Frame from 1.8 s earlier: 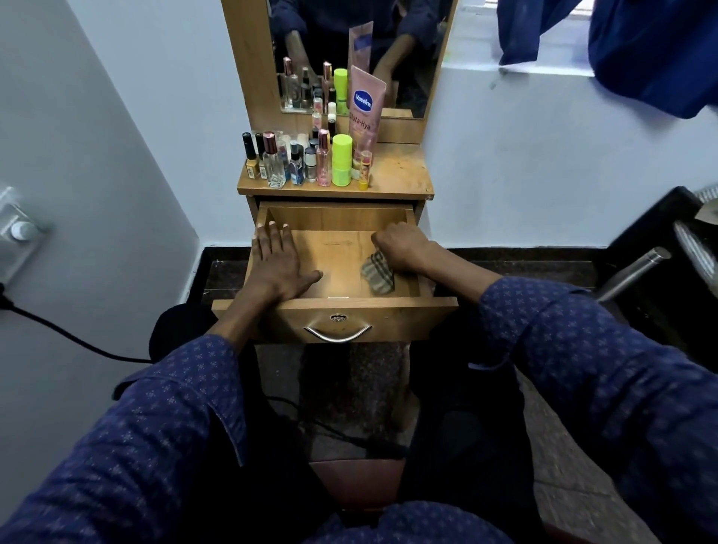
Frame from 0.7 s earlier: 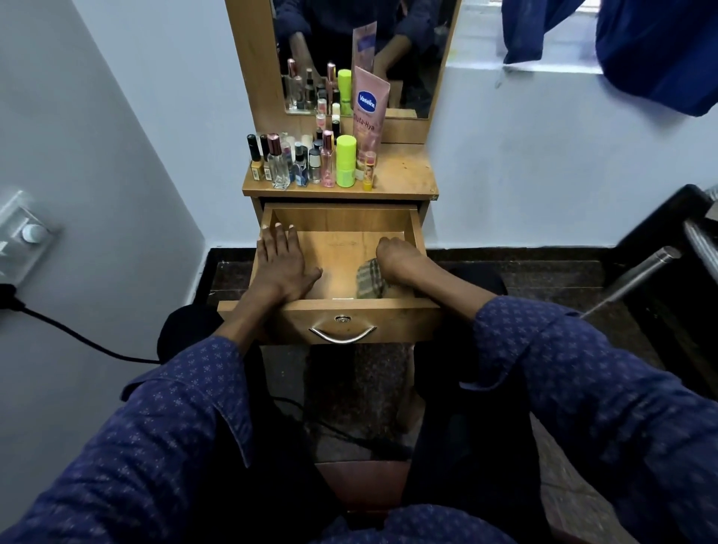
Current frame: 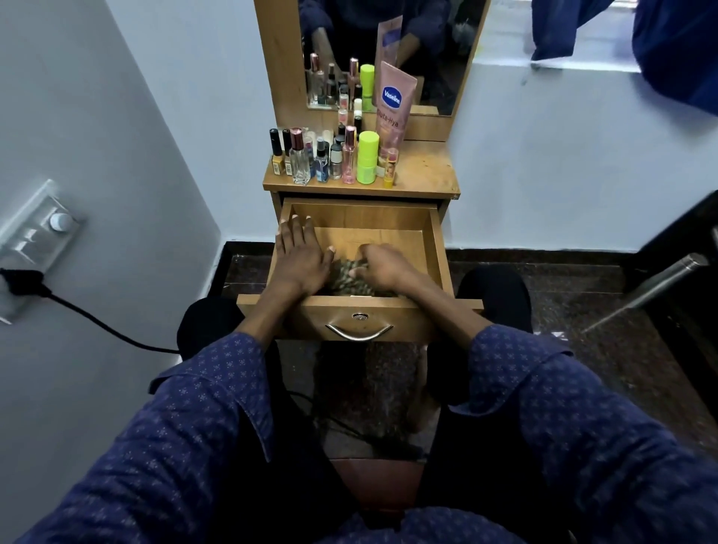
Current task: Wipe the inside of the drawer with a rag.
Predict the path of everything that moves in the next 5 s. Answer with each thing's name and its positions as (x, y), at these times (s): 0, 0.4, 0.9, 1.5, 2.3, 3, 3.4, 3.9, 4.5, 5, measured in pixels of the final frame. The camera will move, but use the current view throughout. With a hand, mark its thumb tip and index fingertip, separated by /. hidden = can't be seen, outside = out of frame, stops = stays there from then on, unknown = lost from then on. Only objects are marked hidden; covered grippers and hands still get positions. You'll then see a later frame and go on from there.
green checked rag: (350, 277) (327, 280) (336, 283) (335, 284) (332, 239) (315, 276) (306, 241) (317, 236) (330, 235) (341, 236)
left hand: (330, 246)/(305, 219) (317, 235)/(303, 219) (320, 233)/(305, 223) (325, 227)/(309, 235) (304, 218)/(292, 213) (304, 226)/(293, 216) (298, 265)/(294, 218) (313, 245)/(293, 220) stops
right hand: (355, 271)/(360, 264) (317, 293)/(321, 293) (325, 294)/(326, 298) (340, 292)/(329, 297) (347, 236)/(334, 226) (315, 278)/(302, 249) (308, 261)/(304, 238) (327, 249)/(311, 227) (342, 248)/(335, 232) (353, 238)/(352, 234)

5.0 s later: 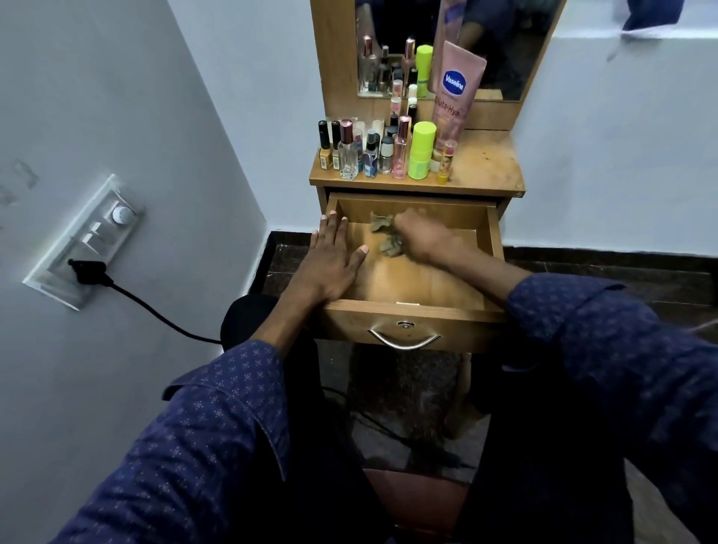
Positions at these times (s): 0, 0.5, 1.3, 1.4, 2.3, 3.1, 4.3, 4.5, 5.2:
green checked rag: (387, 234) (409, 235) (423, 284) (384, 282) (347, 216) (349, 226) (376, 235) (376, 289) (386, 233)
left hand: (363, 246)/(340, 219) (357, 245)/(338, 216) (359, 244)/(339, 216) (356, 243)/(339, 215) (357, 233)/(337, 213) (359, 235)/(335, 213) (359, 241)/(343, 216) stops
right hand: (401, 237)/(399, 233) (421, 238)/(418, 241) (427, 270)/(432, 266) (394, 265)/(396, 264) (355, 239)/(344, 230) (360, 238)/(352, 232) (390, 240)/(381, 230) (379, 288)/(371, 275) (405, 234)/(395, 221)

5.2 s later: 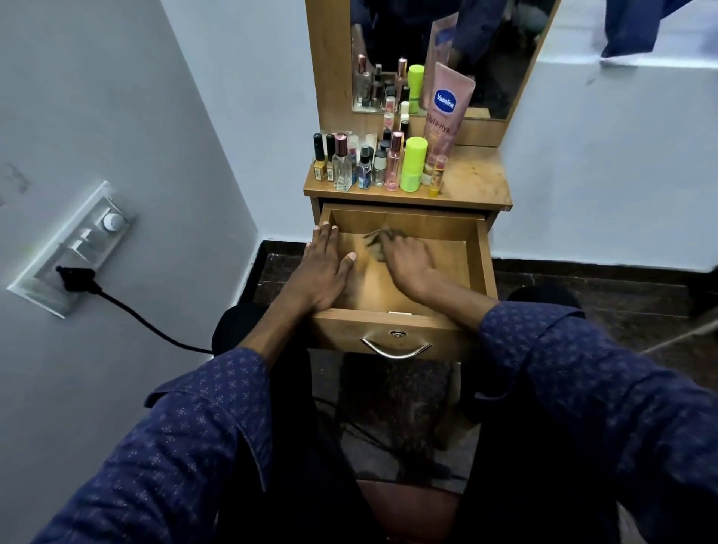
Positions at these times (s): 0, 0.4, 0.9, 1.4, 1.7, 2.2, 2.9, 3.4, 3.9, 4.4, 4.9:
green checked rag: (378, 243) (430, 246) (434, 287) (437, 286) (412, 290) (424, 271) (386, 244) (443, 220) (349, 221) (383, 234) (407, 242)
left hand: (352, 253)/(331, 228) (352, 254)/(331, 227) (353, 254)/(332, 228) (352, 254)/(331, 227) (353, 254)/(332, 228) (352, 254)/(331, 227) (344, 263)/(330, 226) (346, 268)/(329, 226) (346, 273)/(329, 227) (346, 271)/(329, 226) (397, 250)/(387, 216)
right hand: (397, 245)/(388, 232) (438, 255)/(440, 252) (437, 287)/(445, 277) (437, 288)/(445, 278) (420, 286)/(426, 277) (429, 264)/(433, 261) (406, 252)/(400, 240) (439, 228)/(464, 219) (362, 228)/(350, 222) (398, 226)/(404, 217) (423, 233)/(421, 215)

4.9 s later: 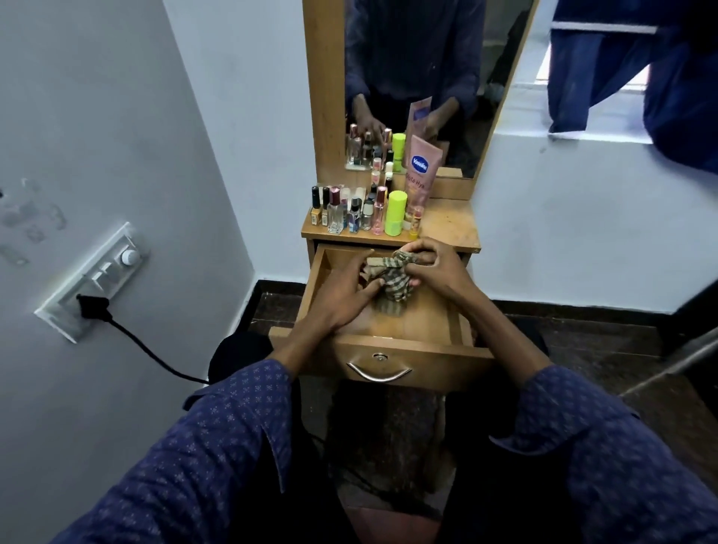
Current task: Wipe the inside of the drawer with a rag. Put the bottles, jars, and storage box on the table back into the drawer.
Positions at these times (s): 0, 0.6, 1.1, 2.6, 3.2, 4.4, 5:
green checked rag: (392, 276) (475, 217) (451, 201) (448, 208) stops
pink Vaseline tube: (420, 176) (420, 176) (420, 176) (489, 190) (438, 291) (436, 308) (434, 305)
left hand: (383, 283)/(375, 254) (457, 237)/(453, 213) (442, 232)/(449, 213) (444, 226)/(444, 222) (435, 302)/(424, 300) (430, 302)/(430, 296) (400, 286)/(401, 279)
right hand: (405, 268)/(404, 254) (479, 224)/(486, 201) (457, 221)/(452, 191) (500, 187)/(505, 195) (450, 280)/(463, 276) (442, 297)/(438, 287) (419, 228)/(432, 214)

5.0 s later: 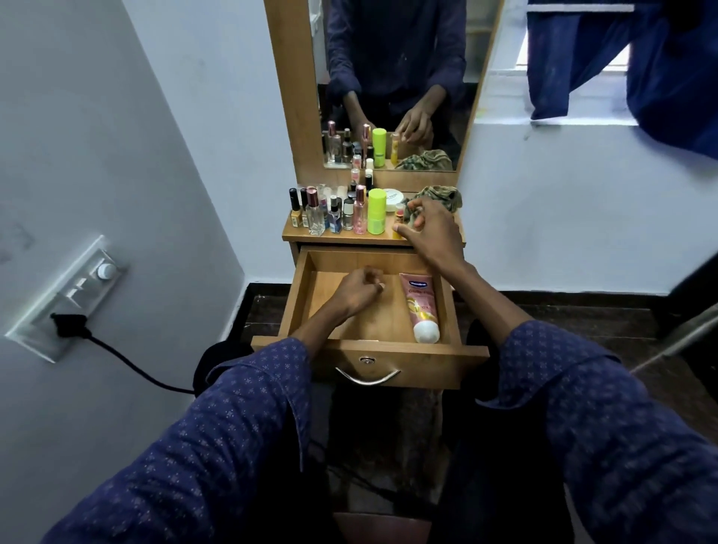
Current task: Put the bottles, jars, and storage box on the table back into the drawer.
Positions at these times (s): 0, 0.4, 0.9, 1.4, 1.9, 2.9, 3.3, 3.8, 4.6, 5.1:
yellow lip balm: (398, 222) (388, 226) (358, 247) (328, 211) (326, 211) (328, 318) hidden hidden hidden (291, 331)
pink lip balm: (356, 177) (356, 177) (356, 177) (356, 177) (349, 178) (339, 297) (328, 326) (312, 328) (310, 331) (302, 332)
left hand: (380, 286)/(382, 278) (360, 259)/(359, 252) (348, 235)/(348, 233) (320, 188)/(318, 183) (322, 188)/(318, 189) (326, 304)/(333, 302) (305, 325)/(320, 330) (306, 325)/(301, 328) (307, 326)/(301, 326) (309, 299)/(311, 300)
right hand: (394, 226)/(408, 210) (384, 226)/(391, 220) (354, 255)/(351, 239) (350, 160)/(347, 159) (353, 166)/(349, 167) (347, 281)/(349, 277) (334, 321)/(332, 318) (307, 326)/(320, 334) (320, 338)/(314, 333) (332, 311)/(327, 303)

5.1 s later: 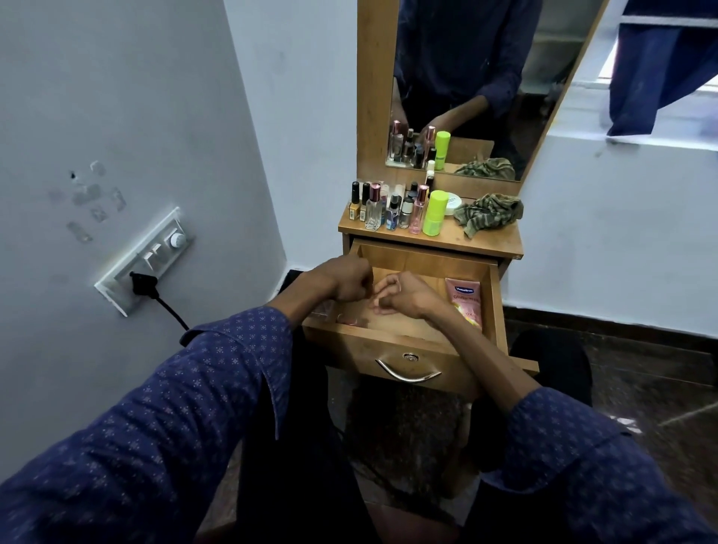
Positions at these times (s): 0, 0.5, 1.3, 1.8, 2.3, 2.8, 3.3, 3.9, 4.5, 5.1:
small clear glass bottle: hidden hidden hidden hidden hidden (402, 181) (410, 176) (388, 256) (346, 310) (348, 312)
small clear glass bottle: hidden hidden hidden hidden hidden (414, 169) (424, 153) (401, 241) (360, 311) (361, 317)
left hand: (362, 291)/(363, 292) (351, 206)/(353, 205) (411, 177)/(395, 175) (412, 204)/(403, 195) (409, 202)/(402, 199) (399, 182)/(400, 172) (409, 159)/(403, 168) (389, 243)/(391, 241) (343, 304)/(355, 303) (348, 303)/(354, 307)
right hand: (383, 306)/(379, 298) (407, 200)/(405, 199) (417, 181)/(411, 180) (417, 182)/(416, 170) (422, 177)/(420, 176) (414, 164)/(418, 160) (427, 141)/(429, 136) (409, 227)/(409, 224) (362, 313)/(364, 308) (371, 309)/(364, 313)

